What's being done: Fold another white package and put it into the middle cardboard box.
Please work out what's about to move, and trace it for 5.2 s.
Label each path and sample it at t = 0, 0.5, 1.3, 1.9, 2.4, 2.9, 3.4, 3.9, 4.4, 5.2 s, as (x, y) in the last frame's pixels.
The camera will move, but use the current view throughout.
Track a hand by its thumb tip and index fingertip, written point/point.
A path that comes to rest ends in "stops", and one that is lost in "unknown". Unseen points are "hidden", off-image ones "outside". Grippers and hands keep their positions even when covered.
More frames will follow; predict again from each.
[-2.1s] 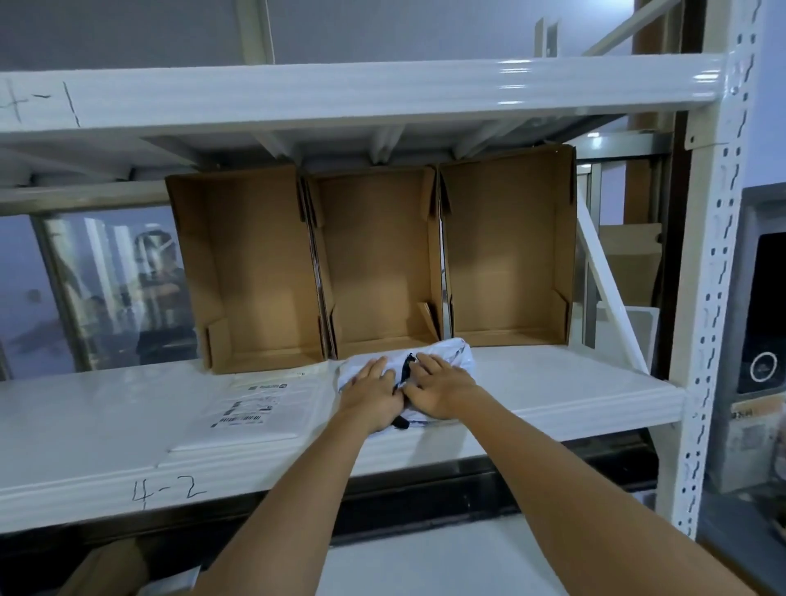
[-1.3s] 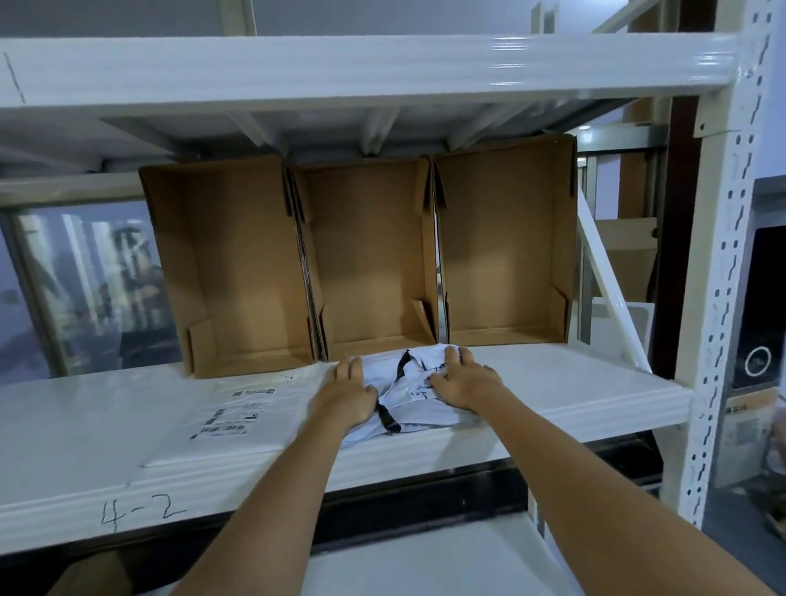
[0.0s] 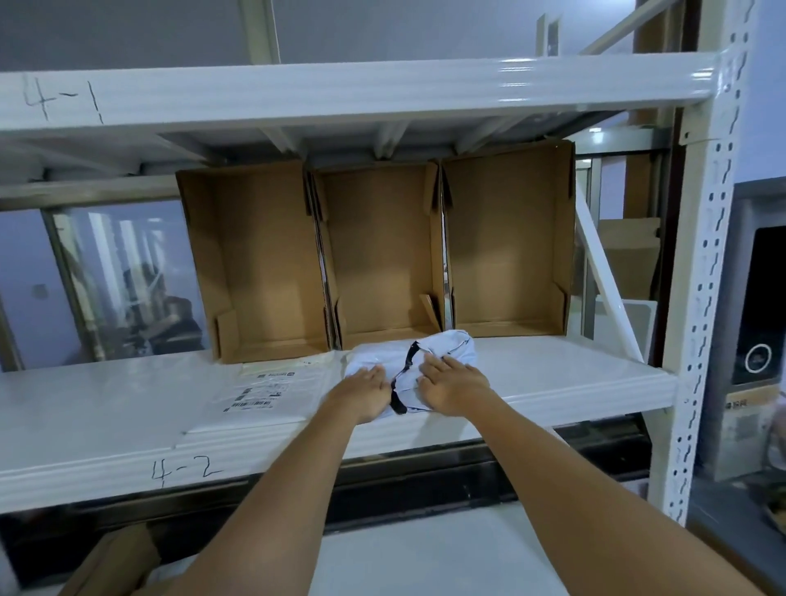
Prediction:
bluish-white plastic mailer: (409, 370) (411, 370) (427, 317) (354, 304) (392, 353) (433, 360) (412, 363) stops
left hand: (381, 376)/(374, 373) (424, 412)/(386, 377) (385, 287)/(385, 306) unknown
right hand: (423, 374)/(425, 363) (429, 379)/(433, 368) (456, 343)/(450, 358) (377, 343)/(382, 344) (443, 332)/(460, 345) (452, 331)/(461, 334) (406, 367)/(413, 344) (407, 376)/(415, 359) (412, 375)/(434, 353) (427, 372)/(431, 359)

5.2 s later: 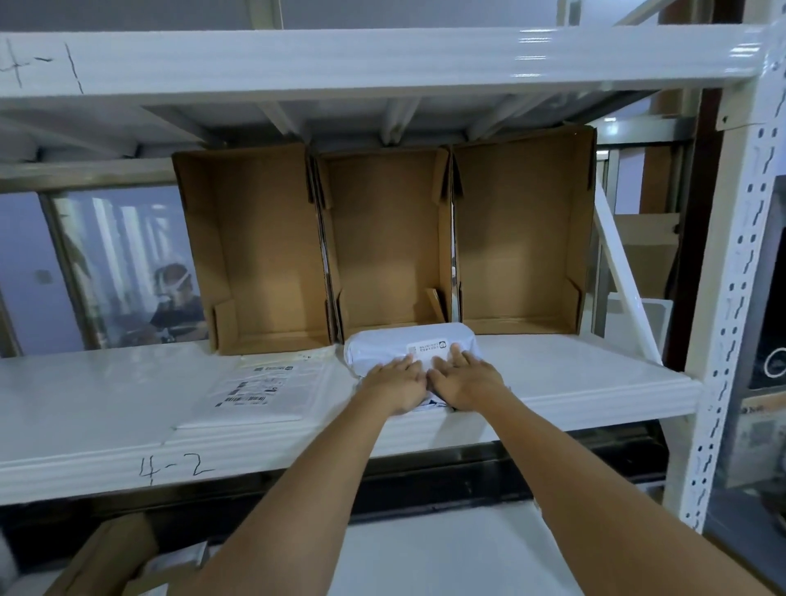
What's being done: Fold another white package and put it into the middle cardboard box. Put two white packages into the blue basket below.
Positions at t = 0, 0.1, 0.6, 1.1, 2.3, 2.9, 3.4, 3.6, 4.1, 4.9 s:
bluish-white plastic mailer: (413, 360) (413, 360) (415, 363) (388, 375) (377, 386) (368, 375) (350, 451) (342, 509) outside outside
white padded envelope: (258, 391) (258, 391) (258, 391) (246, 391) (379, 395) (377, 405) (360, 484) (354, 547) outside outside
left hand: (422, 374)/(417, 358) (422, 375)/(411, 360) (409, 378)/(386, 368) (285, 395)/(282, 386) (346, 391)/(341, 378) (344, 369)/(338, 354) (317, 409)/(302, 387) (298, 465)/(302, 437) outside/(337, 584) outside
right hand: (432, 370)/(436, 357) (430, 372)/(439, 361) (429, 373)/(443, 359) (405, 378)/(424, 362) (397, 351)/(430, 355) (396, 351)/(408, 341) (392, 411)/(391, 393) (390, 465)/(385, 440) outside/(399, 579) outside

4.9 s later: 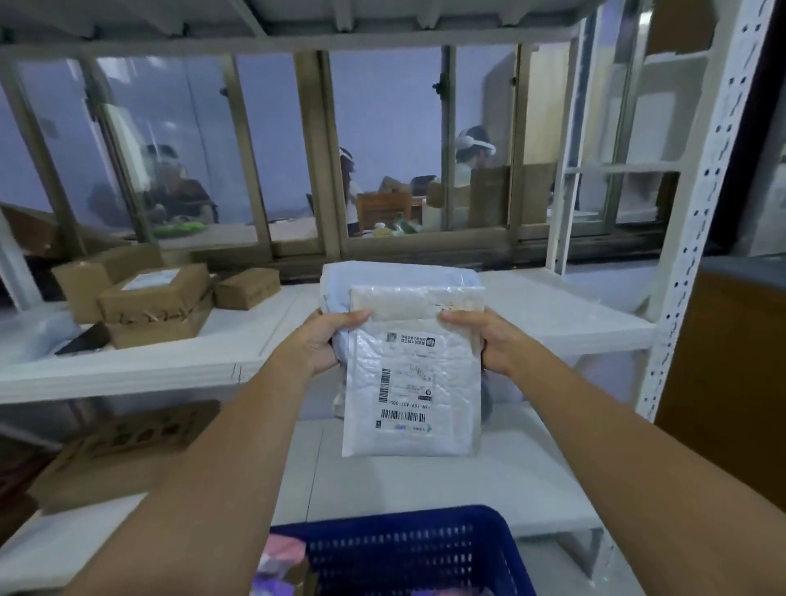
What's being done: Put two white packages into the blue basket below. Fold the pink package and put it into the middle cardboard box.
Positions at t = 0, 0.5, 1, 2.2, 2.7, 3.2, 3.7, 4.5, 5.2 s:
bluish-white plastic mailer: (405, 334) (451, 506) outside outside outside outside outside stops
white padded envelope: (413, 371) (460, 532) outside outside outside outside stops
pink package: (282, 549) (282, 549) (282, 549) (282, 549) (282, 549) (282, 549) (282, 549) (251, 549) (294, 560)
purple package: (269, 584) (269, 584) (269, 584) (269, 584) (269, 584) (269, 584) (269, 584) outside (242, 595)
left hand: (372, 322)/(375, 311) (405, 461)/(407, 449) (417, 587)/(409, 569) outside outside outside outside outside (264, 562)/(240, 561)
right hand: (439, 322)/(433, 313) (478, 460)/(470, 435) (469, 553)/(467, 546) outside outside outside outside/(409, 592) (269, 589)/(273, 539) (301, 564)/(303, 560)

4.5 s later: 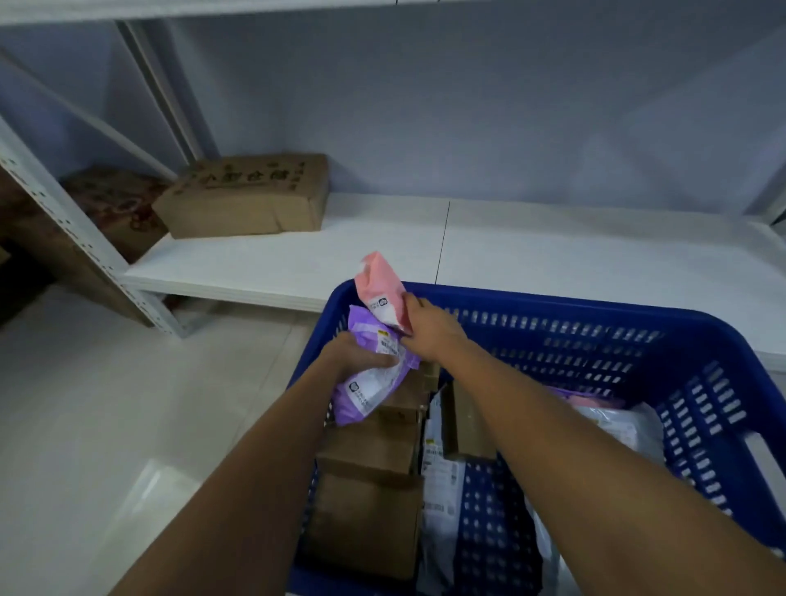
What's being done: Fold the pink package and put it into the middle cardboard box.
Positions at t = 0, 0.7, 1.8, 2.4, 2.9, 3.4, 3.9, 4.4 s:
pink package: (383, 292) (455, 301) outside hidden hidden hidden hidden hidden
purple package: (372, 369) (386, 324) outside hidden hidden hidden hidden hidden
left hand: (400, 364)/(379, 351) (416, 295)/(381, 293) outside unknown
right hand: (402, 337)/(405, 292) (462, 310)/(463, 308) outside unknown

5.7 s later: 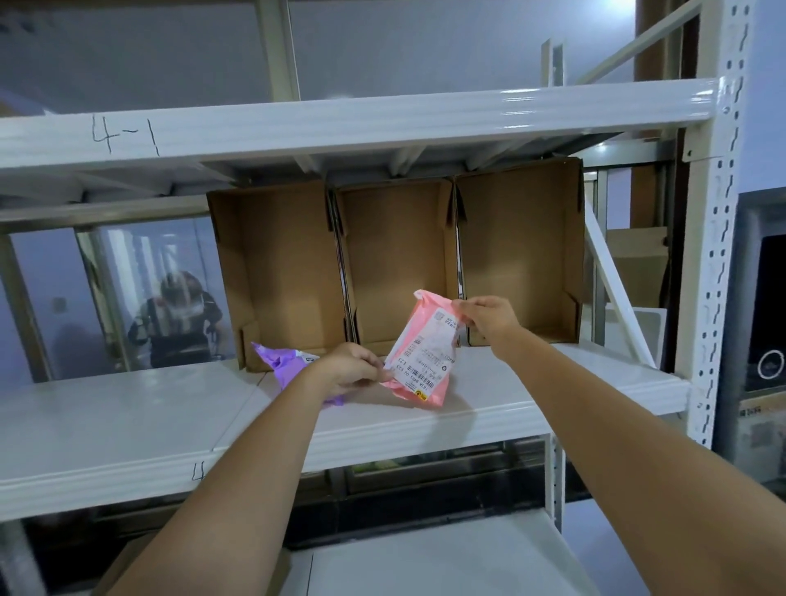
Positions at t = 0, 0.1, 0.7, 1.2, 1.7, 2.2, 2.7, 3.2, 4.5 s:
pink package: (424, 349) (421, 351) (450, 370) (457, 401) (421, 397) (411, 392) stops
left hand: (390, 379)/(383, 373) (387, 378)/(380, 374) (421, 404)/(409, 396) (444, 397)/(442, 383) (405, 367)/(410, 369) (416, 353)/(416, 368) (404, 376)/(398, 369) (407, 375)/(400, 379) (412, 387)/(401, 365)
right hand: (455, 307)/(459, 316) (453, 309)/(461, 320) (459, 308)/(463, 328) (429, 338)/(434, 350) (412, 390)/(430, 382) (409, 378)/(414, 358) (412, 379)/(415, 365) (414, 388)/(416, 378) (411, 388)/(413, 362)

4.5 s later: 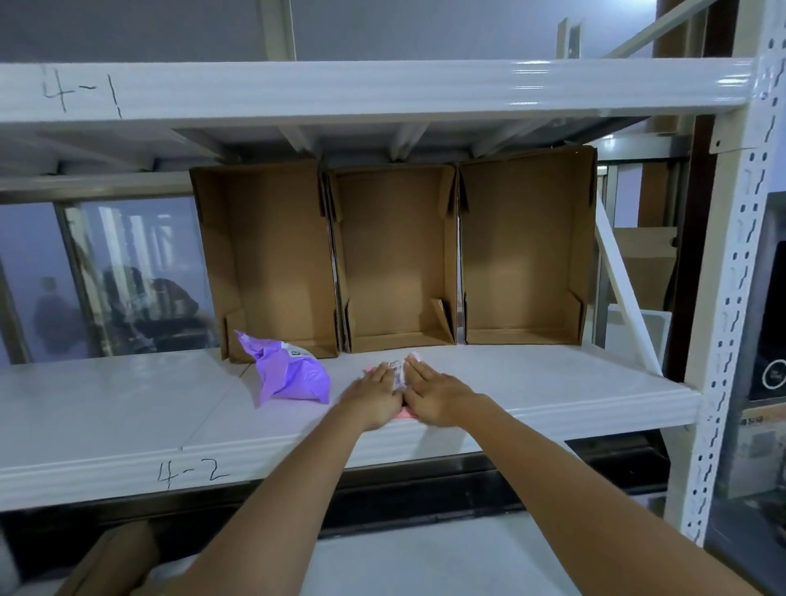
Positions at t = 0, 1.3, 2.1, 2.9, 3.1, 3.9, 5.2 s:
left hand: (403, 387)/(393, 363) (395, 384)/(371, 367) (372, 337)/(399, 352) (404, 395)/(391, 355) (405, 405)/(389, 358) (412, 393)/(388, 361) (411, 389)/(404, 356)
right hand: (402, 388)/(405, 360) (404, 386)/(414, 365) (384, 352)/(394, 355) (400, 381)/(408, 363) (397, 382)/(410, 363) (398, 376)/(409, 363) (396, 372)/(406, 365)

